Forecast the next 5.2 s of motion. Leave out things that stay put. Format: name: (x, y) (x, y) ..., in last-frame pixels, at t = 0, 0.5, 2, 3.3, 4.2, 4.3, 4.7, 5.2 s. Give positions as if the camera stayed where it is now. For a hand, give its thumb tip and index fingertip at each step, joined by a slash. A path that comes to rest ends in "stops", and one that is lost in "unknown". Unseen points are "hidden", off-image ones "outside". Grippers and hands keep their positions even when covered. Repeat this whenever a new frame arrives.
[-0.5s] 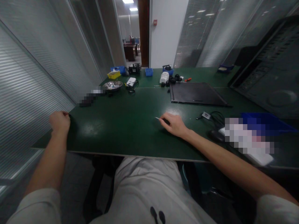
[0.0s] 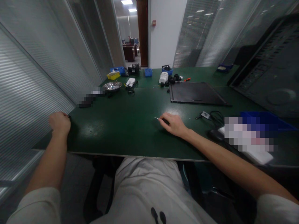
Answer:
small black-handled screwdriver: (162, 119) (162, 120) (162, 125) (160, 126) (163, 122) stops
small black plastic part: (70, 116) (70, 117) (154, 126) (154, 125) (154, 124) (153, 123) (143, 118) (71, 117)
left hand: (69, 116)/(67, 118) (71, 116)/(70, 118) (154, 127)/(155, 125) (154, 124)/(154, 124) (154, 125)/(154, 124) (153, 124)/(153, 123) (140, 119)/(143, 117) (72, 118)/(71, 116)
right hand: (160, 120)/(161, 122) (160, 121)/(161, 122) (160, 126)/(161, 127) (157, 127)/(158, 127) (161, 123)/(162, 123) (161, 122)/(162, 123) (160, 123)/(162, 124) (159, 124)/(161, 125)

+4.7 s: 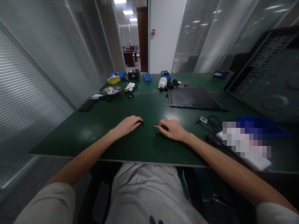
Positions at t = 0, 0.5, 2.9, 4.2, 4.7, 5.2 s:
small black plastic part: (142, 123) (70, 121) (71, 121) (153, 131) stops
left hand: (139, 124)/(142, 122) (71, 122)/(70, 120) (70, 121)/(70, 120) (152, 134)/(151, 133) (151, 132)/(152, 130) (151, 132)/(152, 130)

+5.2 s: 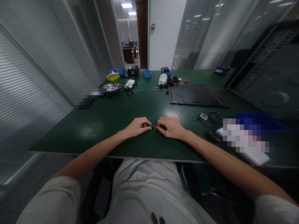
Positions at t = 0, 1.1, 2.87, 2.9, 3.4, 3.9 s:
small black plastic part: (152, 128) (152, 128) (75, 116) (73, 116) (71, 118) (71, 118)

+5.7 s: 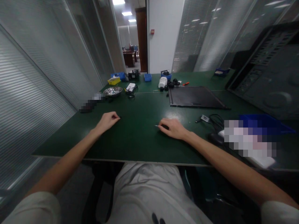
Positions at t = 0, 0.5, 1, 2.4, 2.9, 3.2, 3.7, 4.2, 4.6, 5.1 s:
small black plastic part: (119, 118) (151, 128) (153, 129) (153, 130) (151, 128) (151, 128) (152, 129) (108, 117) (74, 122) (74, 122)
left hand: (120, 120)/(118, 120) (150, 130)/(149, 128) (152, 131)/(153, 129) (153, 132)/(155, 130) (152, 126)/(152, 127) (150, 126)/(152, 128) (151, 130)/(153, 128) (108, 118)/(109, 115) (74, 123)/(71, 122) (74, 122)/(72, 121)

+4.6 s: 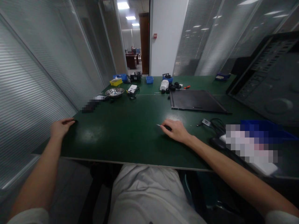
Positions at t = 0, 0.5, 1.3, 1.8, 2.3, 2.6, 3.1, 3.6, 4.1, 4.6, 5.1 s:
small black plastic part: (76, 121) (75, 121) (72, 122) (70, 123) (72, 123) (71, 123) (140, 125) (155, 130) stops
left hand: (75, 122)/(72, 121) (75, 121)/(74, 120) (72, 122)/(71, 121) (71, 122)/(69, 122) (72, 123)/(68, 124) (70, 123)/(67, 123) (140, 126)/(140, 126) (154, 132)/(155, 128) (154, 131)/(156, 130) stops

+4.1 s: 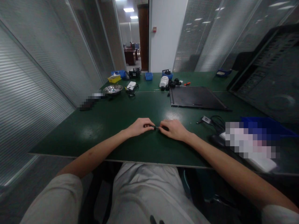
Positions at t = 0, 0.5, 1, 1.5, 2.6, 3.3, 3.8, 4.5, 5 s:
small black plastic part: (155, 128) (156, 129) (156, 129) (156, 128) (156, 128) (81, 117) (69, 120) (69, 121) (67, 121)
left hand: (154, 129)/(156, 127) (154, 130)/(157, 128) (154, 130)/(157, 127) (154, 129)/(156, 127) (154, 130)/(156, 128) (83, 118)/(81, 116) (70, 119)/(68, 120) (68, 120)/(67, 120) (68, 121)/(64, 122)

